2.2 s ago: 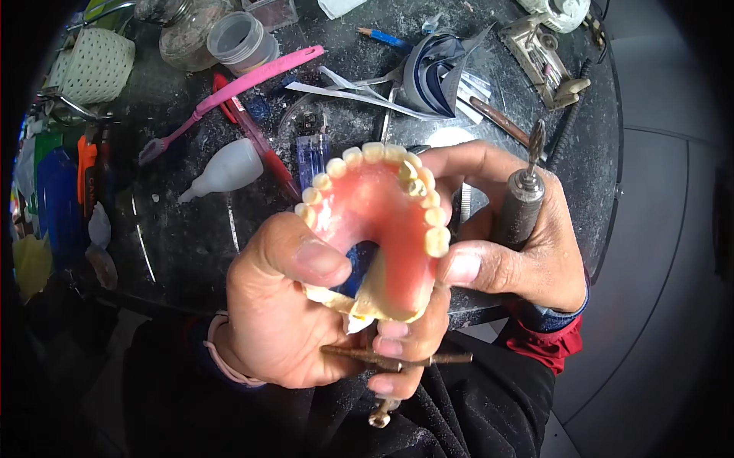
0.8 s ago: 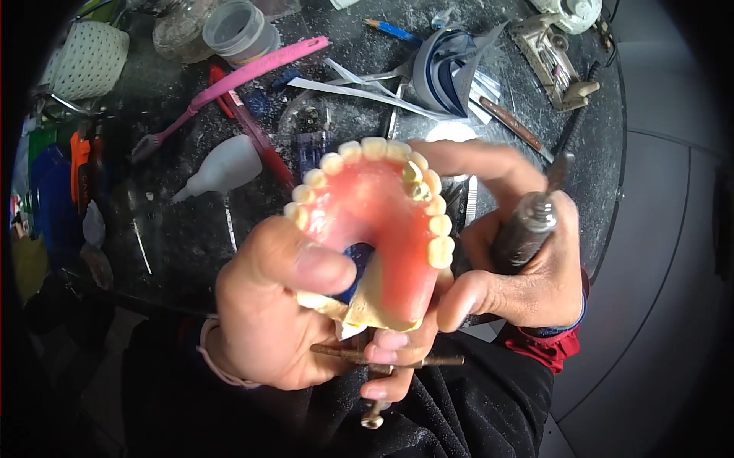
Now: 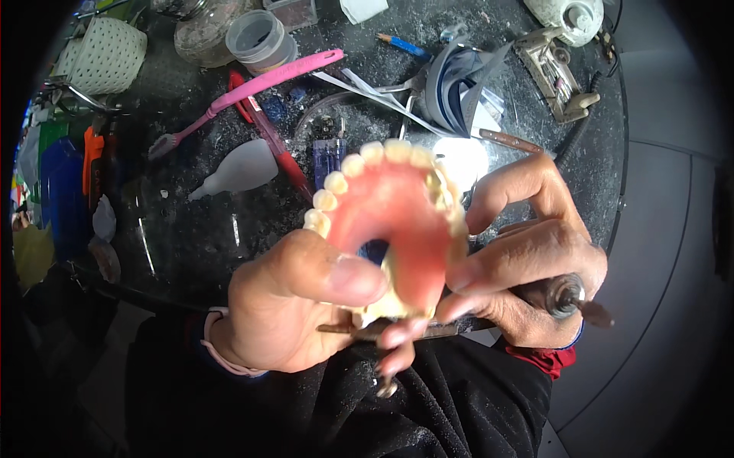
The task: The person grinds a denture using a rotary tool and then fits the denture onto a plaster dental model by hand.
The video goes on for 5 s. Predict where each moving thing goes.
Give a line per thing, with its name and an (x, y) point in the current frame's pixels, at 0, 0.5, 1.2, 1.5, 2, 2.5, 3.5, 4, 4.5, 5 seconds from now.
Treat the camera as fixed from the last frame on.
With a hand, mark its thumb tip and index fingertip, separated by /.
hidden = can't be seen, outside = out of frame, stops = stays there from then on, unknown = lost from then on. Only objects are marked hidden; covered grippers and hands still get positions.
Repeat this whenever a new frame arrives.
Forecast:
pink denture with teeth: (390, 212) (409, 213) (399, 222) (402, 224) (388, 240) (376, 236) (398, 252) (406, 256) (377, 289) (365, 303)
plaster dental model on brass hinge: (385, 298) (386, 306) (385, 293) (377, 296) (366, 324) (359, 321) (333, 262) (385, 321) (374, 239) (370, 264)
rotary grinding handpiece: (553, 294) (542, 304) (520, 320) (528, 323) (512, 365) (499, 362) (494, 321) (525, 344) (518, 344) (508, 340)
left hand: (337, 279)/(444, 219) (249, 179)/(430, 201) (328, 170)/(455, 232) (319, 165)/(451, 242) (299, 147)/(456, 245) (287, 158)/(442, 240) (317, 341)/(418, 189) (311, 363)/(418, 206) (397, 363)/(424, 243) (391, 331)/(422, 271)
right hand: (431, 342)/(456, 286) (427, 315)/(447, 275) (402, 321)/(427, 276) (408, 313)/(448, 278) (385, 359)/(443, 321) (408, 311)/(441, 317) (399, 324)/(404, 314) (419, 326)/(459, 321) (424, 324)/(451, 333) (409, 326)/(429, 363)

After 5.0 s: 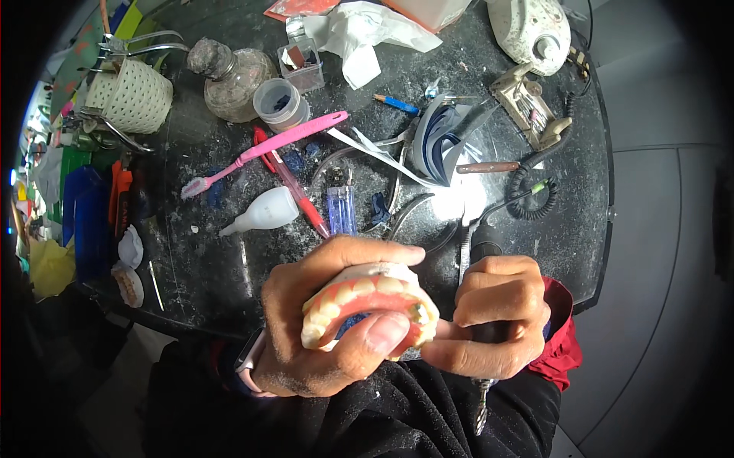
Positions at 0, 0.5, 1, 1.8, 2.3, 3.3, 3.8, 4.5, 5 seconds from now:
pink denture with teeth: (372, 303) (374, 337) (379, 325) (445, 372) (443, 365) (446, 338) (451, 323) (438, 252) (417, 225)
plaster dental model on brass hinge: (374, 275) (373, 302) (369, 292) (406, 342) (400, 348) (387, 337) (390, 334) (384, 260) (392, 260)
rotary grinding handpiece: (487, 330) (479, 323) (491, 330) (504, 346) (508, 357) (518, 339) (514, 336) (536, 293) (507, 317)
left hand: (391, 320)/(412, 277) (352, 391)/(420, 274) (377, 366)/(410, 267) (402, 426)/(444, 337) (425, 359)/(392, 298) (433, 317)/(393, 263) (424, 310)/(392, 263) (428, 345)/(376, 189) (382, 288)/(389, 190)
right hand: (408, 326)/(423, 348) (416, 340)/(416, 364) (418, 364)/(432, 291) (432, 354)/(427, 283) (451, 395)/(417, 308) (443, 318)/(425, 293) (434, 330)/(430, 279) (444, 371)/(471, 211) (411, 318)/(445, 254)

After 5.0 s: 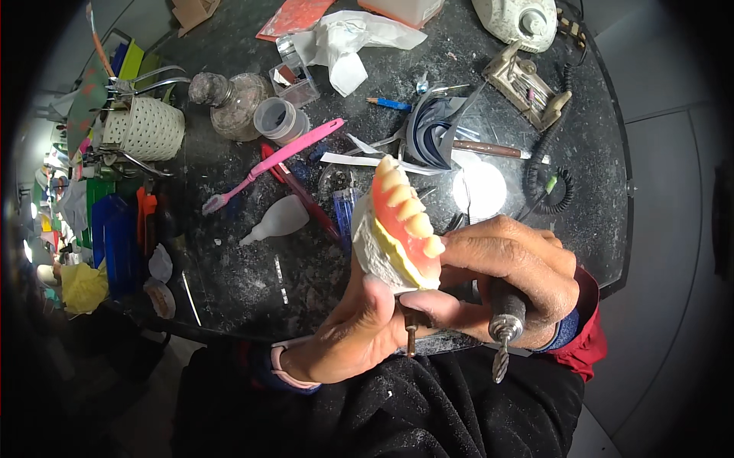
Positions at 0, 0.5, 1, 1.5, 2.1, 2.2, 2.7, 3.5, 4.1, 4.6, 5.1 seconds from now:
pink denture with teeth: (406, 218) (379, 220) (306, 203) (357, 200) (361, 215) (363, 218) (362, 217) (385, 301) (382, 308) (380, 297) (404, 287)
plaster dental model on brass hinge: (384, 254) (374, 260) (321, 251) (374, 253) (382, 266) (384, 270) (383, 272) (397, 375) (396, 379) (383, 365) (386, 347)
rotary grinding handpiece: (508, 307) (513, 303) (484, 330) (497, 331) (496, 316) (495, 314) (501, 311) (505, 345) (494, 351) (500, 341) (509, 351)
left hand: (360, 279)/(386, 187) (383, 294)/(404, 210) (238, 271)/(397, 175) (362, 285)/(372, 182) (369, 263)/(333, 234) (370, 265)/(334, 237) (351, 260)/(325, 255) (356, 339)/(341, 341) (391, 308)/(347, 356) (368, 338)/(321, 354) (393, 349)/(347, 266)
right hand: (411, 311)/(434, 244) (414, 321)/(451, 230) (421, 313)/(410, 274) (447, 300)/(426, 273) (412, 312)/(388, 318) (408, 318)/(386, 320) (409, 319)/(387, 327) (434, 364)/(426, 332) (428, 356)/(427, 339) (433, 348)/(440, 336) (407, 373)/(447, 310)

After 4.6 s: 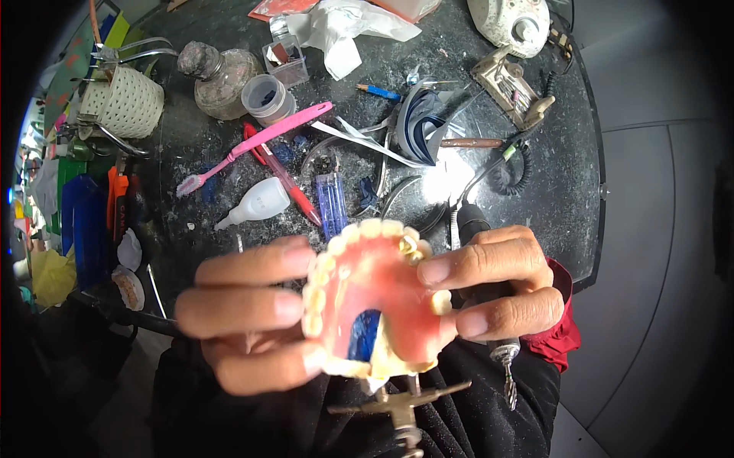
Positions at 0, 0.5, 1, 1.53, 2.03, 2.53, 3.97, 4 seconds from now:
pink denture with teeth: (374, 286) (396, 275) (382, 266) (368, 251) (368, 269) (401, 226) (313, 400) (317, 401)
plaster dental model on brass hinge: (381, 357) (379, 338) (375, 319) (374, 322) (386, 338) (395, 297) (290, 395) (296, 397)
rotary grinding handpiece: (498, 326) (506, 336) (499, 325) (482, 323) (473, 332) (487, 325) hidden hidden
left hand: (360, 330)/(315, 349) (382, 340)/(334, 254) (359, 309)/(334, 244) (367, 308)/(302, 254) (366, 312)/(332, 318) (302, 290)/(383, 225) (303, 432)/(285, 348) (313, 433)/(290, 356)
right hand: (427, 338)/(441, 323) (402, 365)/(450, 296) (396, 354)/(434, 273) (412, 313)/(409, 279) (400, 303)/(398, 289) (420, 285)/(427, 280) (327, 444)/(313, 375) (327, 442)/(315, 377)

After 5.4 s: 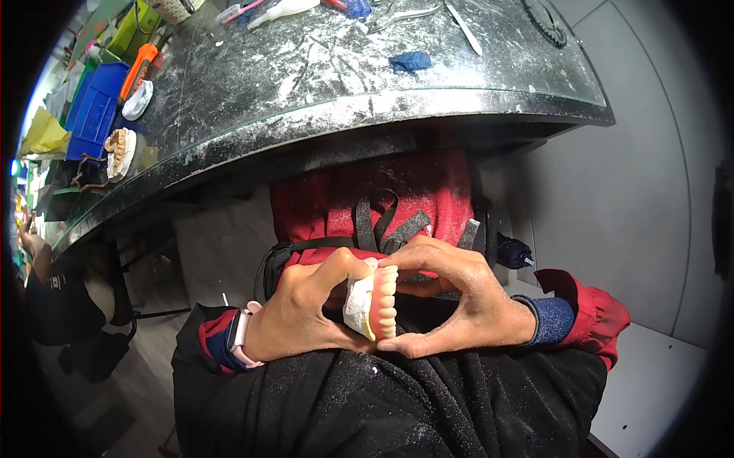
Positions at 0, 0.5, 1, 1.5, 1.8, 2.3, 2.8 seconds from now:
pink denture with teeth: (384, 302) (389, 300) (413, 368) (413, 365) (411, 359) (396, 352) (399, 360)
plaster dental model on brass hinge: (359, 305) (364, 302) (383, 350) (382, 349) (381, 343) (370, 345) (372, 350)
left hand: (387, 346)/(373, 280) (385, 342)/(376, 276) (383, 387)/(401, 320) (387, 385)/(404, 322) (388, 378)/(396, 321) (372, 388)/(376, 328) (377, 388)/(376, 332)
right hand: (396, 346)/(382, 270) (400, 347)/(388, 268) (421, 354)/(416, 324) (407, 362)/(409, 325) (406, 353)/(408, 315) (400, 338)/(409, 308) (392, 342)/(401, 307)

